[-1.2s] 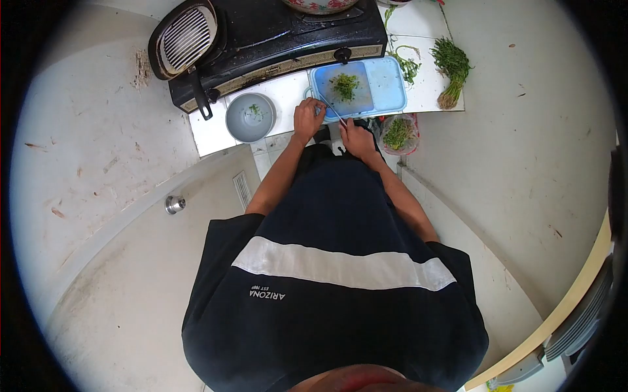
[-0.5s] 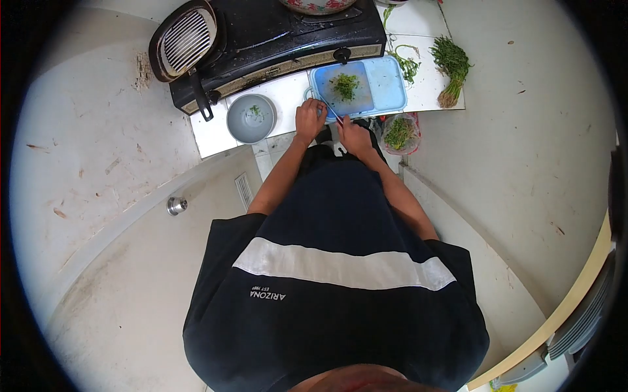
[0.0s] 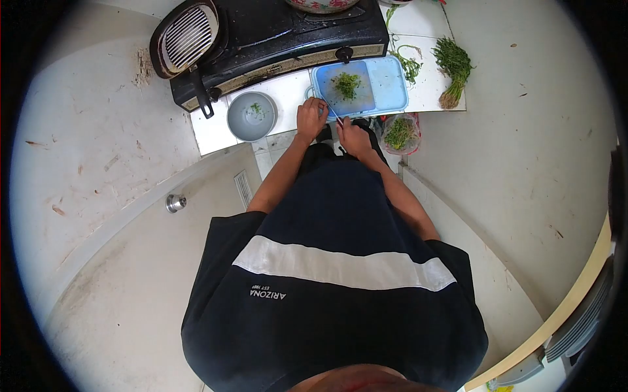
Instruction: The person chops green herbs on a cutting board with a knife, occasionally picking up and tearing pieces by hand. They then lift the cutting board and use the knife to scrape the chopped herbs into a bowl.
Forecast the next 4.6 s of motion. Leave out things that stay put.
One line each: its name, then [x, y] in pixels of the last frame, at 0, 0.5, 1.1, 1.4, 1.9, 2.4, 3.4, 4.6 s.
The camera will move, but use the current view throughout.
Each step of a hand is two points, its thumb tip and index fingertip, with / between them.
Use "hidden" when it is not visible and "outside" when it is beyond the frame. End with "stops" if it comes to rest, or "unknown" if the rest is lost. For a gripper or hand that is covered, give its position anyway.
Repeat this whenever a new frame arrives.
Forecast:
knife with red handle: [335, 113] [335, 111] [333, 111] [336, 112] [331, 111] [346, 102] [354, 105] [351, 112]
left hand: [326, 108]/[324, 105] [324, 108]/[324, 106] [325, 110]/[326, 107] [326, 107]/[323, 103] [325, 107]/[316, 101] [331, 100]/[327, 98] [339, 114]/[354, 92] [348, 112]/[349, 93]
right hand: [337, 126]/[346, 124] [337, 124]/[346, 122] [335, 123]/[344, 121] [339, 127]/[348, 125] [335, 123]/[343, 120] [349, 114]/[357, 115] [365, 121]/[369, 114] [360, 120]/[363, 115]

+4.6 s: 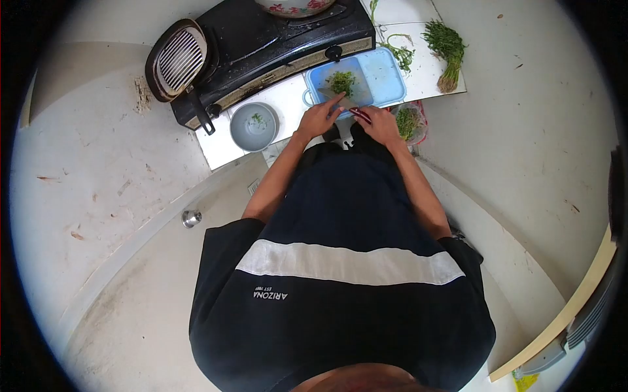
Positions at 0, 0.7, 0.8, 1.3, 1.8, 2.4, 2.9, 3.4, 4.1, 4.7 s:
knife with red handle: [348, 110] [407, 81] [406, 80] [415, 86] [367, 91] [290, 109] [267, 152] [259, 150] [260, 148] [253, 153]
blue plastic cutting board: [355, 82] [357, 85] [357, 85] [361, 107] [317, 142] [268, 145] [275, 144] [271, 144] [277, 144] [278, 143]
chopped green herbs: [341, 82] [342, 84] [341, 84] [345, 110] [304, 150] [260, 146] [270, 140] [245, 148] [235, 131] [235, 131]
left hand: [345, 110]/[344, 91] [323, 108]/[305, 95] [323, 104]/[300, 94] [312, 121]/[309, 122] [275, 180]/[279, 177] [234, 166]/[240, 165] [231, 163]/[237, 161] stops
right hand: [358, 116]/[361, 111] [399, 91]/[407, 91] [400, 90]/[407, 92] [409, 107]/[412, 103] [367, 112]/[371, 110] [296, 116]/[307, 109] [277, 152]/[283, 141] [266, 152]/[275, 142] [267, 150]/[276, 138] [259, 151]/[272, 139]

